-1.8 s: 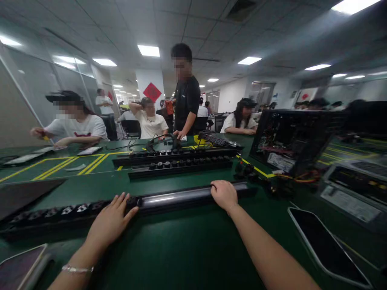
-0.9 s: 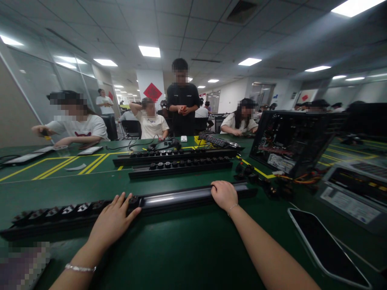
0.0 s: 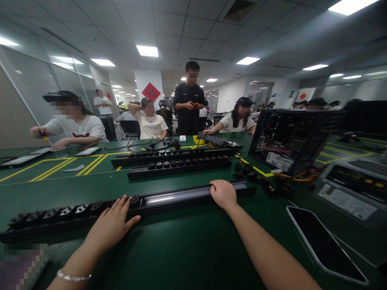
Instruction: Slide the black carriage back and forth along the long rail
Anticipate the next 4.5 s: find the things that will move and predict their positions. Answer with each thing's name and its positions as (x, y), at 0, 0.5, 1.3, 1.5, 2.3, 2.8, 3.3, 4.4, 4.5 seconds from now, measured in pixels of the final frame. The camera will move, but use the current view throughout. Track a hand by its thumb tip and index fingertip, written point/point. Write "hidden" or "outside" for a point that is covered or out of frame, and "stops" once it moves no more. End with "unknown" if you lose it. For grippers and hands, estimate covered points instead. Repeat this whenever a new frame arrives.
black rail carriage: (135, 201) (137, 200) (139, 200) (141, 200) (144, 199) (146, 199) (147, 198) stops
left hand: (138, 217)/(130, 199) (137, 218)/(130, 199) (140, 218)/(134, 198) (142, 217)/(136, 198) (146, 216)/(140, 198) (146, 215)/(141, 197) (147, 216)/(143, 197) (149, 215)/(142, 200) (148, 215)/(143, 200)

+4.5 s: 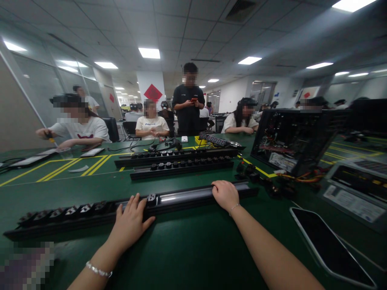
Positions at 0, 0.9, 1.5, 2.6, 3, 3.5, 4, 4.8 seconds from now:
black rail carriage: (152, 198) (157, 198) (157, 198) (160, 197) (158, 197) (160, 197) (162, 197) (169, 195)
left hand: (151, 215)/(146, 200) (152, 216)/(150, 200) (155, 217)/(154, 198) (157, 214)/(156, 201) (157, 209)/(154, 197) (158, 211)/(156, 200) (159, 212)/(159, 199) (165, 212)/(165, 199)
right hand: (215, 186)/(212, 185) (215, 186)/(212, 185) (215, 186)/(212, 185) (216, 187)/(212, 185) (212, 187)/(211, 185) (213, 187)/(211, 184) (214, 188)/(211, 184) (178, 212)/(172, 201)

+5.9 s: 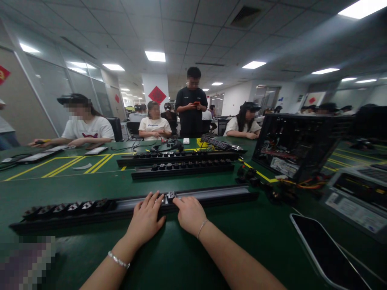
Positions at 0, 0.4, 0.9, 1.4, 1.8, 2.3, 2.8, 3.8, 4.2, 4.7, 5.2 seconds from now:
black rail carriage: (171, 197) (172, 196) (174, 196) (178, 196) (178, 196) (180, 196) (182, 195) (184, 195) stops
right hand: (180, 211)/(173, 203) (182, 210)/(175, 204) (184, 211)/(176, 202) (187, 209)/(181, 203) (188, 209)/(181, 203) (190, 208)/(182, 202) (192, 207)/(185, 202) (195, 206)/(188, 202) (196, 207)/(188, 202) (199, 206)/(189, 202) (201, 207)/(189, 201)

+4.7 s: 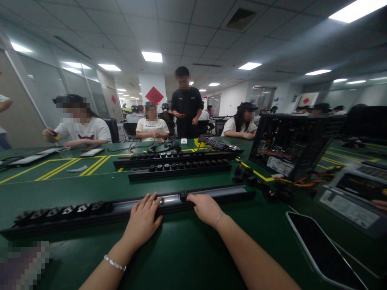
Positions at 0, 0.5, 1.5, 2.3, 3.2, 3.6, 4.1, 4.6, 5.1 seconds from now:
black rail carriage: (184, 195) (184, 195) (186, 195) (188, 195) (191, 194) (192, 194) (192, 194) (194, 194) (195, 193)
right hand: (197, 206)/(187, 202) (200, 207)/(187, 201) (202, 206)/(189, 200) (205, 205)/(191, 200) (206, 205)/(194, 200) (208, 204)/(195, 200) (208, 205)/(196, 200) (209, 204)/(197, 199) (207, 205)/(199, 200)

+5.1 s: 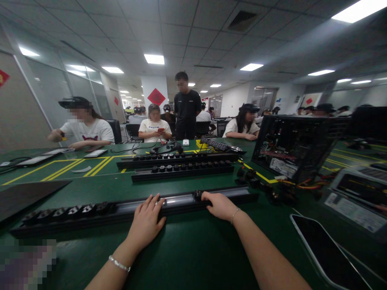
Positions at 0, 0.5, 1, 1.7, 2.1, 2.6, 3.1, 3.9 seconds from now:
black rail carriage: (198, 195) (199, 194) (199, 193) (201, 193) (203, 193) (205, 193) (206, 193) (209, 192)
right hand: (209, 207)/(202, 201) (194, 196)/(198, 194) (196, 196)/(199, 192) (198, 196)/(202, 192) (201, 195)/(203, 193) (203, 195)/(205, 192) (204, 195)/(205, 192) (206, 195)/(208, 191)

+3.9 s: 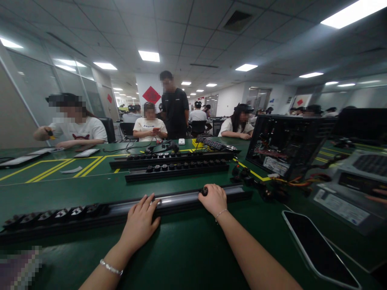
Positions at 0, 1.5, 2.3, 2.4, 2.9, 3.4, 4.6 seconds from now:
black rail carriage: (204, 191) (209, 190) (211, 189) (211, 189) (213, 189) (214, 189) (217, 188)
right hand: (202, 193)/(203, 190) (204, 191)/(209, 188) (207, 192)/(213, 183) (207, 191)/(213, 184) (210, 191)/(214, 183) (211, 191)/(214, 183) (214, 190)/(218, 182)

